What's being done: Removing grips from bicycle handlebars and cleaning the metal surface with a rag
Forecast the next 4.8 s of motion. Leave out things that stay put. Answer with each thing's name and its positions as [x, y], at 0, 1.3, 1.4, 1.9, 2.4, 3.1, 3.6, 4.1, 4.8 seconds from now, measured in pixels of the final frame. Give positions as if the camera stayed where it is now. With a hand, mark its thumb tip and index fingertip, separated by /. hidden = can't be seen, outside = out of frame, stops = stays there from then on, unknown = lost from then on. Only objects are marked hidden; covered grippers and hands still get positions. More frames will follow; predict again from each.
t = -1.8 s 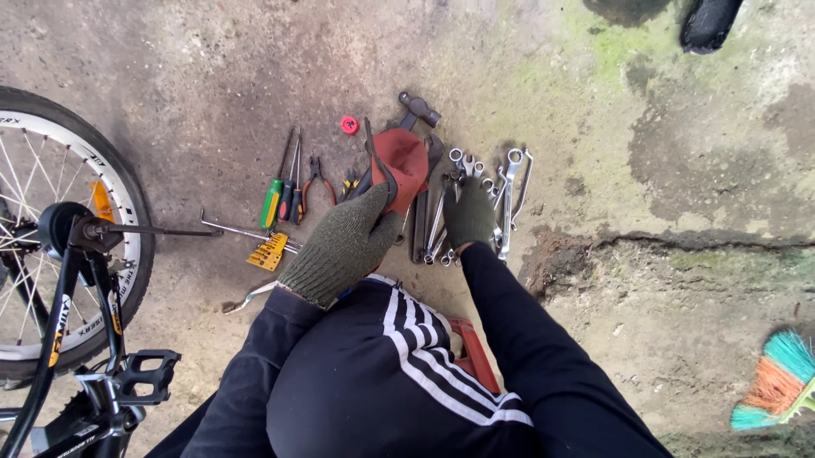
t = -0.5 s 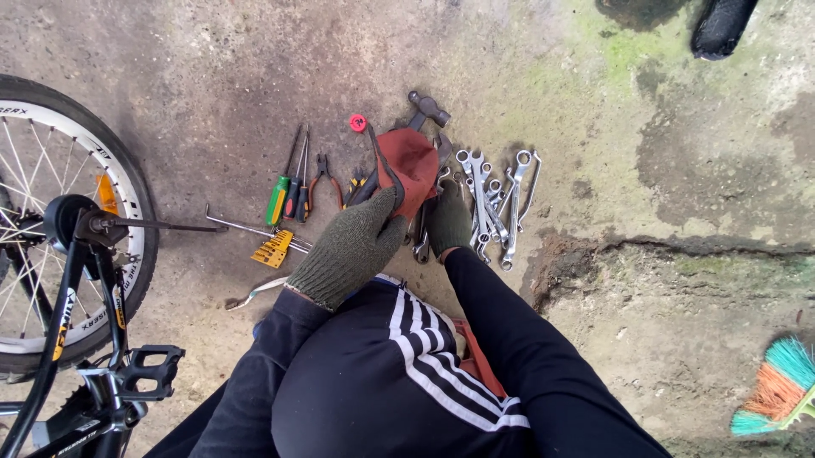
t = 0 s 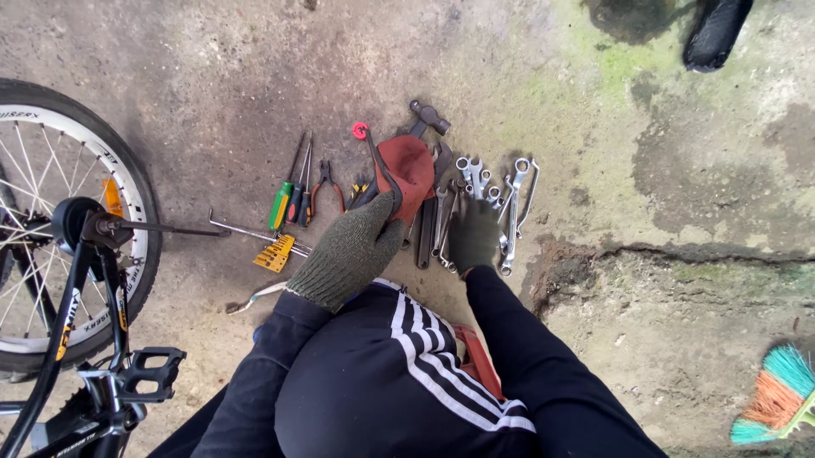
red rag: [405, 172] [410, 171] [410, 172] [417, 178] [368, 209] [119, 414] outside outside outside
left hand: [401, 222]/[396, 197] [404, 225]/[399, 207] [403, 225]/[399, 206] [417, 228]/[422, 201] [312, 229]/[329, 194] outside/[80, 439] outside outside outside
right hand: [455, 215]/[469, 201] [482, 230]/[498, 234] [486, 230]/[501, 234] [481, 205]/[493, 198] [452, 163]/[451, 150] [151, 389]/[109, 370] outside outside outside

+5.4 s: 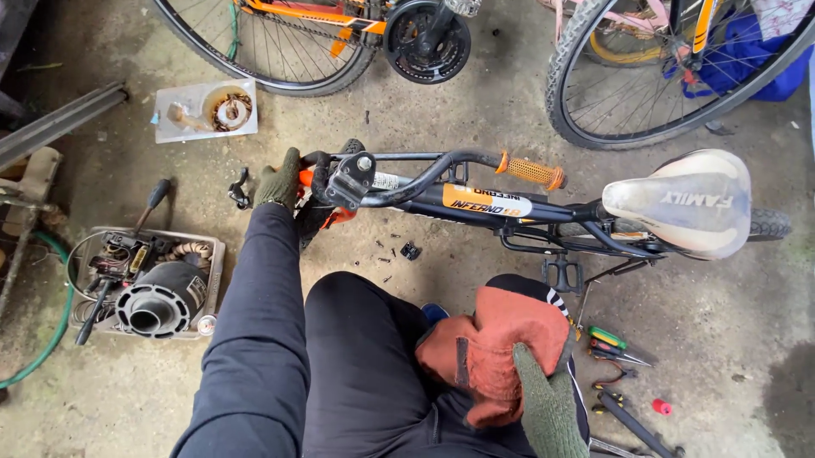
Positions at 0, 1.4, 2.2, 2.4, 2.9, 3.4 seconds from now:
red rag: [494, 346] [480, 334] [591, 324] [520, 340] [535, 354] [480, 374]
black handlebar with orange grips: [395, 191] [355, 210] [415, 451] [419, 450] [418, 456] [417, 423]
left hand: [297, 152]/[283, 172] [227, 126]/[229, 119] [339, 361]/[335, 366] [358, 354]/[354, 361] [270, 312]/[303, 315] [311, 291]/[348, 302]
right hand: [521, 358]/[530, 341] [505, 335]/[506, 323] [506, 355]/[515, 333] [485, 366]/[508, 372] [519, 369]/[531, 376] [523, 408]/[490, 339]

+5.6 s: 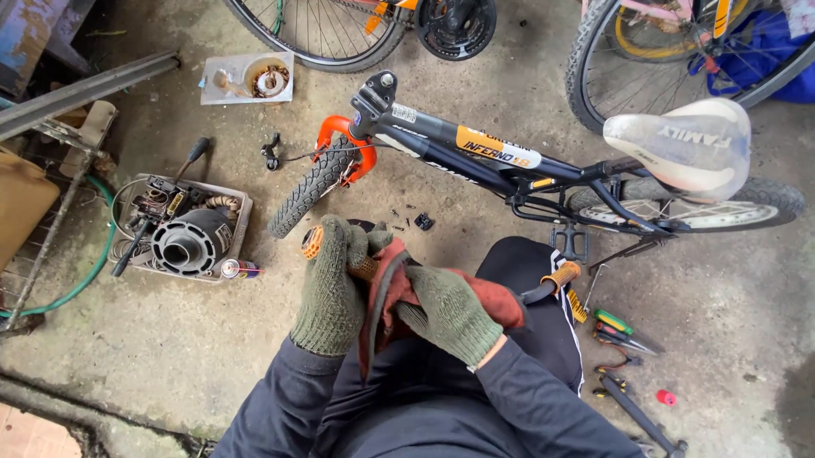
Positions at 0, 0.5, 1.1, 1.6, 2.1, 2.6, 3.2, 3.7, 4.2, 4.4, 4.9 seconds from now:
red rag: [401, 290] [450, 297] [453, 303] [391, 317] [393, 324] [400, 317] [412, 294] [459, 288] [436, 297] [408, 283] [471, 291]
black handlebar with orange grips: [532, 293] [407, 302] [409, 312] [530, 321] [531, 314] [512, 290] [381, 316] [424, 320] [404, 314] [474, 296] [424, 316]
left hand: [332, 227]/[354, 247] [298, 215]/[315, 234] [350, 253]/[331, 265] [347, 270]/[326, 293] [357, 331]/[351, 308] [350, 321]/[339, 321] [339, 311]/[328, 310] [333, 315]/[313, 317] [340, 304]/[322, 310] [347, 304]/[323, 305] [333, 324]/[320, 318]
right hand: [403, 309]/[408, 284] [482, 287]/[467, 276] [470, 323]/[474, 297] [380, 339]/[385, 310] [393, 335]/[397, 319] [411, 327]/[410, 316] [417, 312]/[418, 301] [472, 294]/[474, 280] [439, 296]/[440, 286] [378, 313]/[375, 299] [479, 281]/[474, 260]

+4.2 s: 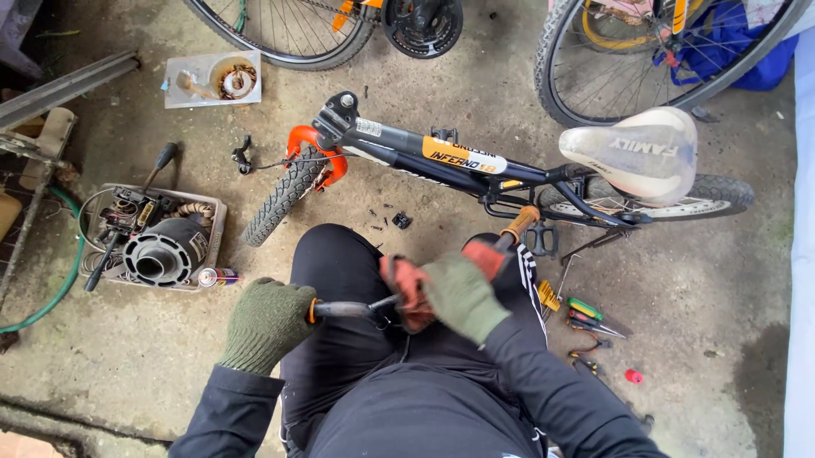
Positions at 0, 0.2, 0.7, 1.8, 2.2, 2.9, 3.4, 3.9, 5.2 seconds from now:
red rag: [418, 288] [388, 277] [453, 279] [423, 270] [477, 244] [381, 263] [474, 247] [368, 259] [445, 273]
black handlebar with orange grips: [386, 308] [455, 285] [407, 307] [370, 310] [414, 304] [446, 277] [413, 304] [445, 272] [402, 295]
left hand: [320, 302]/[302, 309] [327, 301]/[302, 304] [314, 322]/[301, 317] [320, 304]/[309, 308] [320, 316]/[300, 314] [311, 298]/[297, 298] [308, 303]/[295, 309] [320, 282]/[302, 291] [333, 279]/[316, 278]
right hand: [421, 287]/[421, 276] [359, 309]/[354, 295] [460, 269]/[455, 249] [388, 298]/[380, 291] [494, 230]/[478, 215] [347, 305]/[345, 288] [483, 242]/[490, 225] [351, 282]/[349, 274] [437, 272]/[439, 265]

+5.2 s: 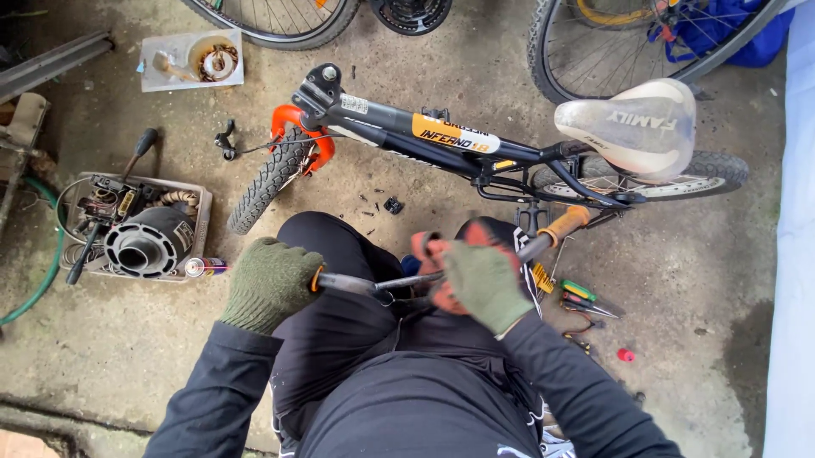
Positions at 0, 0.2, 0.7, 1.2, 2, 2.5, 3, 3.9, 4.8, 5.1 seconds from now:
red rag: [446, 265] [374, 259] [418, 270] [484, 248] [486, 247] [381, 312] [432, 282] [440, 290] [526, 258] [453, 270]
black handlebar with orange grips: [401, 288] [454, 284] [383, 277] [438, 305] [407, 276] [504, 323] [517, 305] [520, 288] [442, 271] [516, 265]
left hand: [329, 272]/[312, 271] [340, 267]/[326, 260] [310, 278]/[296, 274] [347, 284]/[340, 278] [371, 292]/[353, 287] [381, 295]/[381, 266] [376, 283]/[357, 276] [378, 272]/[362, 272] [377, 266]/[357, 266] [366, 269]/[350, 267]
right hand: [437, 263]/[439, 256] [358, 274]/[356, 260] [421, 267]/[419, 244] [501, 218]/[507, 208] [459, 264]/[463, 228] [386, 293]/[389, 259] [450, 315]/[462, 287] [445, 300]/[465, 280] [523, 288]/[537, 272] [476, 296]/[489, 274]

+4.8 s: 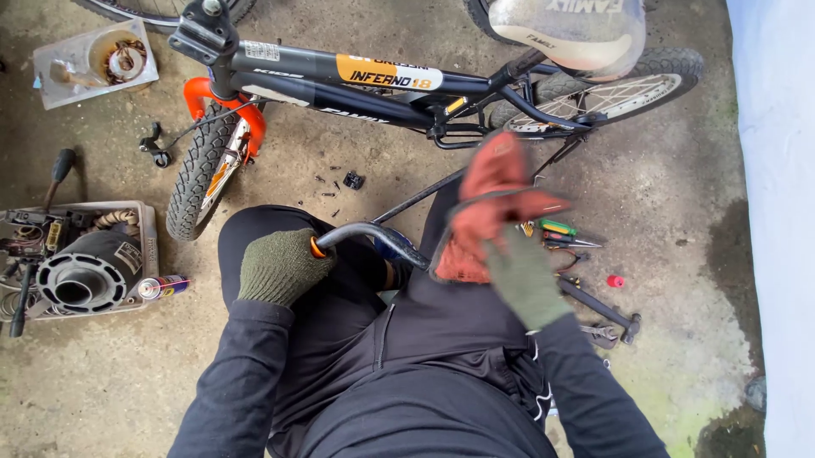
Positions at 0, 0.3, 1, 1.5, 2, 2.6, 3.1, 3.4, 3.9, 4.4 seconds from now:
red rag: [486, 214] [413, 242] [521, 165] [495, 148] [480, 150] [392, 248] [305, 263] [307, 244] [337, 241] [374, 241]
black handlebar with orange grips: [401, 246] [478, 224] [349, 304] [377, 305] [385, 303] [438, 263] [457, 276] [466, 273] [479, 268] [403, 277]
left hand: [329, 254]/[309, 258] [319, 260]/[303, 261] [218, 331]/[207, 325] [258, 316]/[245, 299] [263, 314]/[250, 298] [268, 297]/[255, 295] [299, 286]/[281, 283] [320, 276]/[302, 280] [314, 277]/[304, 275] [317, 280]/[306, 274]
right hand: [488, 246]/[500, 227] [443, 264]/[451, 239] [528, 190]/[539, 173] [505, 182]/[505, 159] [497, 176]/[496, 174] [320, 273]/[325, 261] [273, 323]/[262, 286] [333, 276]/[317, 257] [350, 252]/[346, 245] [380, 240]/[381, 230]

